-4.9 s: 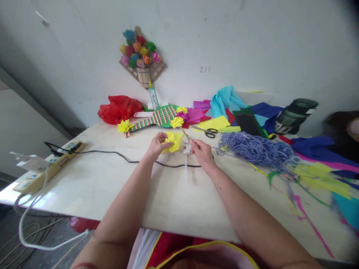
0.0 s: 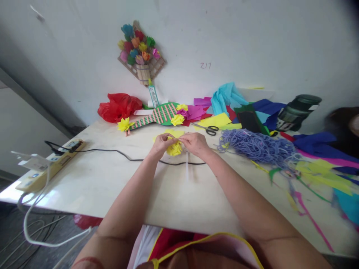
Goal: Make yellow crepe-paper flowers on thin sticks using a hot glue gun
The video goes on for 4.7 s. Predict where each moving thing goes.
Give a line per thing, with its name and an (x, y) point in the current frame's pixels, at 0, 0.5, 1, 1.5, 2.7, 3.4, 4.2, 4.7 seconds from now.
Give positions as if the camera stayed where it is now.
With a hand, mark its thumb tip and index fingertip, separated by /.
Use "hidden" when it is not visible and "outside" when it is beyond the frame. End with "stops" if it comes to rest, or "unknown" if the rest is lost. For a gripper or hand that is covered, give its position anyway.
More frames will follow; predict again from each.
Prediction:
yellow crepe-paper flower: (174, 149) (176, 149) (177, 149) (179, 141) (184, 143) stops
thin wooden stick: (176, 139) (177, 139) (178, 139) (178, 131) (183, 133) stops
left hand: (178, 141)/(175, 140) (178, 141)/(176, 141) (179, 140)/(176, 141) (181, 134)/(178, 133) (186, 133)/(180, 136) stops
right hand: (181, 139)/(177, 141) (181, 139)/(179, 143) (182, 139)/(179, 140) (183, 133)/(181, 132) (187, 134)/(186, 135) (187, 135)/(187, 135) (186, 135)/(184, 134) (186, 134)/(187, 138)

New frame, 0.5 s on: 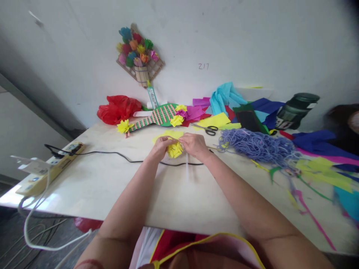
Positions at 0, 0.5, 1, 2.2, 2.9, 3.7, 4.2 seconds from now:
yellow crepe-paper flower: (176, 149) (177, 149) (179, 142) (183, 143) stops
thin wooden stick: (176, 140) (177, 139) (178, 132) (183, 133) stops
left hand: (177, 141)/(175, 142) (178, 141)/(175, 142) (180, 135)/(177, 134) (185, 133)/(179, 137) stops
right hand: (180, 140)/(179, 144) (181, 139)/(178, 141) (183, 133)/(181, 132) (186, 135)/(185, 135) (187, 135)/(186, 136) (186, 135)/(183, 134) (186, 134)/(186, 139)

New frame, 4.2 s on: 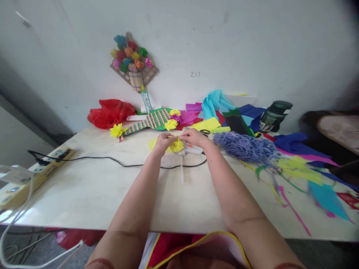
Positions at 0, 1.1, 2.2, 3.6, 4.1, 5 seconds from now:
yellow crepe-paper flower: (177, 146) (178, 144) (175, 140) (174, 139) (175, 140) (175, 143)
right hand: (180, 138)/(181, 142) (180, 137)/(179, 139) (177, 134)/(176, 135) (180, 134)/(179, 135) (181, 137)/(181, 136) (180, 139)/(177, 139)

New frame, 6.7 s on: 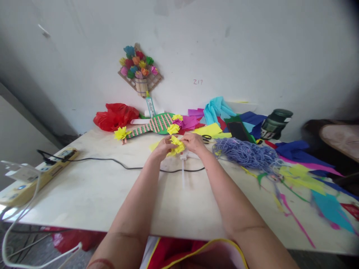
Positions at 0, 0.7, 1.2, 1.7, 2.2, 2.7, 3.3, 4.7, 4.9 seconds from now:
yellow crepe-paper flower: (177, 146) (174, 143) (174, 143) (174, 143) (173, 142) (173, 141) (173, 140) (168, 137) (168, 138)
left hand: (178, 147)/(178, 137) (175, 145)/(174, 138) (175, 145)/(173, 139) (174, 144)/(173, 138) (174, 144)/(172, 139) (173, 143)/(171, 138) (172, 144)/(170, 139) (169, 140)/(167, 132) (169, 140)/(167, 133)
right hand: (183, 140)/(180, 142) (183, 139)/(181, 140) (184, 139)/(184, 140) (185, 139)/(185, 140) (186, 139)/(186, 140) (186, 139)/(186, 140) (186, 140)/(187, 141) (192, 161)/(190, 153) (193, 158)/(190, 153)

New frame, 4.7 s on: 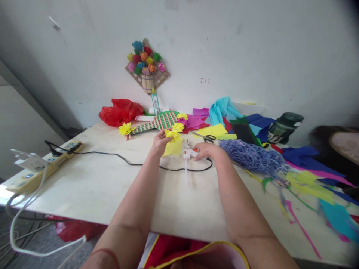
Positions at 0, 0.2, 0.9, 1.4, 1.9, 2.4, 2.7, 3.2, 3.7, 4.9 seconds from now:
white hot glue gun: (189, 153) (188, 152) (200, 129) (194, 132) (191, 133) (190, 133) (190, 133) (190, 133) (191, 133) (190, 146)
left hand: (173, 138)/(171, 130) (173, 138)/(171, 131) (172, 136)/(169, 130) (174, 137)/(171, 130) (174, 137)/(171, 130) (175, 137)/(171, 130) (175, 137)/(171, 129) (175, 137)/(171, 130) (174, 136)/(170, 130) (166, 134)/(163, 128)
right hand: (195, 160)/(194, 152) (196, 158)/(193, 153) (195, 137)/(196, 137) (190, 140)/(193, 142) (190, 141)/(190, 140) (188, 141)/(188, 139) (187, 141)/(187, 136) (187, 141)/(186, 135) (188, 141)/(188, 139) (192, 151)/(192, 146)

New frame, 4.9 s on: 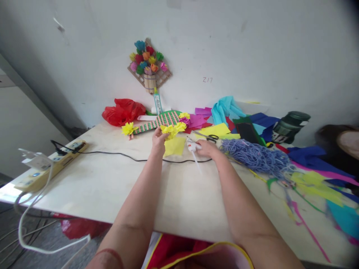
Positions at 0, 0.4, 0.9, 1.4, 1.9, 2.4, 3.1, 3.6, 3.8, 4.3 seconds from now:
yellow crepe-paper flower: (169, 132) (172, 132) (177, 135) (175, 135) (176, 135) (176, 135) (178, 137) stops
thin wooden stick: hidden hidden hidden (205, 125) (192, 133) stops
left hand: (169, 133)/(166, 127) (172, 135)/(169, 127) (177, 139)/(176, 128) (175, 138)/(175, 128) (176, 138)/(175, 128) (176, 139)/(176, 129) (178, 140)/(178, 132) stops
right hand: (194, 151)/(195, 146) (201, 145)/(199, 142) (213, 149)/(211, 148) (207, 130)/(205, 132) (197, 134)/(196, 135) (196, 134)/(195, 135) stops

